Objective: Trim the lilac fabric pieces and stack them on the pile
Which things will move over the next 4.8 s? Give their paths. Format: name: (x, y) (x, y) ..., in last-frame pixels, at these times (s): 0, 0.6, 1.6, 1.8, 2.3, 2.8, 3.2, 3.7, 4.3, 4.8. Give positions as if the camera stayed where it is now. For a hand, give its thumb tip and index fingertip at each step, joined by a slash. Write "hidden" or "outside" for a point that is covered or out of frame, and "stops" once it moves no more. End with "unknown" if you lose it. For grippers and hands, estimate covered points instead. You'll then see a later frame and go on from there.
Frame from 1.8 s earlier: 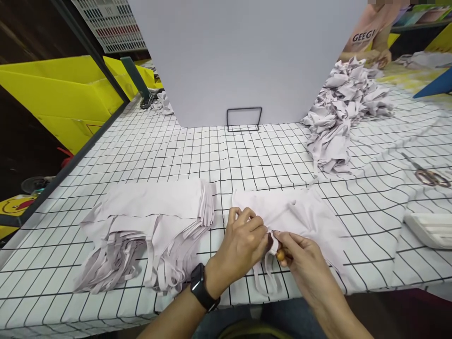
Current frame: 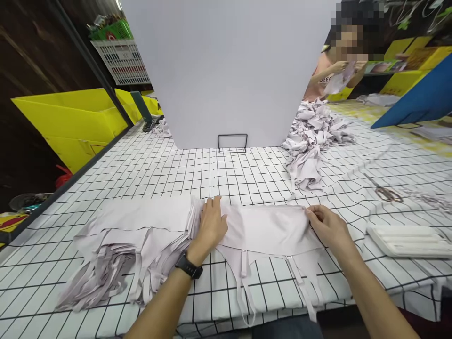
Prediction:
lilac fabric piece with straps: (270, 233) (280, 227) (122, 283) (134, 254) (163, 219) (136, 213) (143, 219) stops
lilac fabric piece with straps: hidden hidden hidden hidden hidden (303, 163) (265, 201) (249, 217) (256, 212) (276, 244)
left hand: (223, 214)/(222, 199) (217, 209)/(220, 204) outside (18, 248)/(31, 226) (100, 213)/(110, 202) (174, 205)/(182, 194) (265, 207)/(257, 204) (234, 224)/(231, 217) (232, 221)/(238, 227) (244, 293)/(239, 298)
right hand: (305, 210)/(306, 214) (324, 209)/(324, 205) (162, 247)/(177, 237) (162, 227)/(172, 232) (190, 201)/(189, 205) (289, 162)/(294, 158) (258, 237)/(254, 242) (262, 198)/(263, 201) (268, 190)/(270, 192) (335, 244)/(322, 237)

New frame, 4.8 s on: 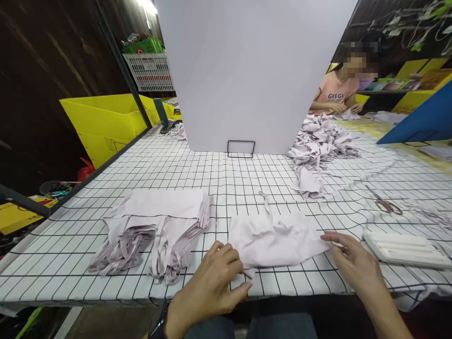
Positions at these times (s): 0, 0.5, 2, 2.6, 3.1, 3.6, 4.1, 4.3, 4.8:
lilac fabric piece with straps: (275, 240) (272, 246) (268, 266) (278, 256) (251, 237) (255, 244) (291, 219) (260, 273) (263, 270)
left hand: (244, 278)/(239, 281) (252, 229)/(251, 233) (235, 279)/(241, 292) (235, 230)/(222, 237) (226, 207)/(223, 195) (246, 215)/(239, 200) (264, 203)/(268, 180) (234, 261)/(246, 250) (240, 261)/(252, 251)
right hand: (331, 246)/(320, 240) (285, 224)/(288, 229) (268, 256)/(275, 264) (350, 267)/(346, 266) (322, 282)/(304, 262) (277, 208)/(269, 212) (321, 233)/(325, 243) (297, 309)/(303, 324) (277, 231)/(275, 234)

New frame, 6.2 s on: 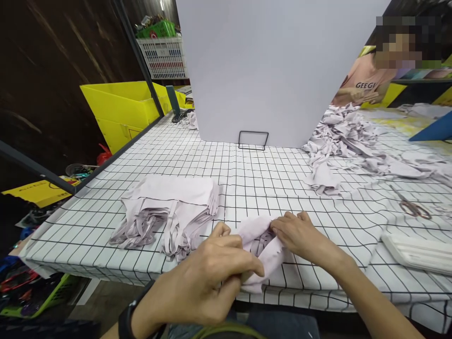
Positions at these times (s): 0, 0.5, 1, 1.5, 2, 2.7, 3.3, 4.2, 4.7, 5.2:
lilac fabric piece with straps: (261, 247) (262, 235) (274, 231) (272, 222) (277, 220) (277, 216) (316, 227) (352, 185) (348, 192) (382, 179)
left hand: (232, 271)/(259, 280) (206, 219)/(216, 215) (228, 196)/(224, 204) (238, 191)/(230, 197) (248, 198)/(240, 203) (253, 188)/(245, 193) (246, 160)/(234, 171) (239, 98)/(233, 114) (243, 106)/(241, 117) (235, 111)/(240, 113)
right hand: (277, 227)/(277, 238) (307, 221)/(303, 225) unknown

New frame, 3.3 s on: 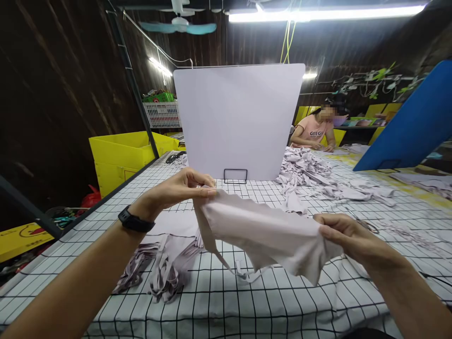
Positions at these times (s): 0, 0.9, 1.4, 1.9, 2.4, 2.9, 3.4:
lilac fabric piece with straps: (265, 235) (269, 205) (274, 209) (283, 201) (300, 207) (299, 218) (306, 287)
left hand: (218, 194)/(212, 202) (209, 166)/(208, 170) (213, 166)/(214, 169) (210, 167)/(213, 168) (214, 176)/(210, 171) (213, 187)/(212, 169) (215, 232)/(215, 214)
right hand: (317, 228)/(325, 244) (350, 210)/(346, 216) (335, 212)/(349, 222) unknown

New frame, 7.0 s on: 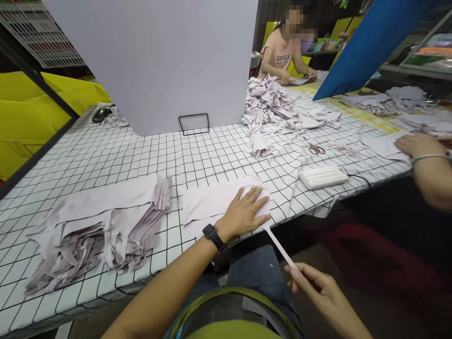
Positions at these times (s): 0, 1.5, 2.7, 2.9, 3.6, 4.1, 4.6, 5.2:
small orange-handled trimming tool: hidden (270, 249) (256, 216) (256, 213) stops
left hand: (272, 218)/(269, 198) (260, 231)/(263, 236) (245, 202)/(247, 208) (246, 202)/(247, 209) (245, 203)/(247, 210) (246, 200)/(247, 210) (245, 202)/(246, 210) (247, 203)/(247, 212)
right hand: (289, 268)/(293, 290) (262, 235)/(258, 244) (250, 197)/(253, 214) (249, 195)/(253, 211) (251, 195)/(255, 210) (249, 195)/(255, 211) (251, 193)/(256, 210) (245, 196)/(256, 214)

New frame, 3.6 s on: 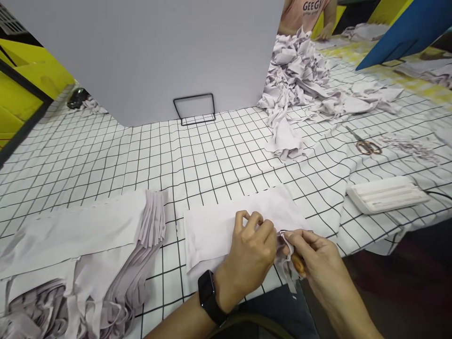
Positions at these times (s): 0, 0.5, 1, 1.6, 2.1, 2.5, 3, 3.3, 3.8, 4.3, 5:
lilac fabric piece with straps: (237, 224) (237, 224) (238, 224) (239, 224) (248, 229) (247, 239) (244, 252) (247, 240) (242, 269) (240, 239) (243, 235)
small orange-handled trimming tool: (297, 262) (296, 260) (297, 261) (298, 265) hidden hidden hidden hidden outside (265, 338) (245, 283)
left hand: (270, 235)/(272, 244) (273, 233)/(273, 246) (271, 234)/(272, 245) (273, 235)/(272, 247) (261, 245)/(267, 234) (228, 285)/(229, 268) (229, 286)/(228, 265) (229, 283)/(228, 263) outside (225, 273)/(232, 264) (227, 251)/(231, 257)
right hand: (281, 228)/(286, 248) (278, 229)/(286, 250) (282, 226)/(287, 247) (274, 231)/(289, 255) (310, 293)/(307, 280) (217, 322)/(220, 322) outside unknown

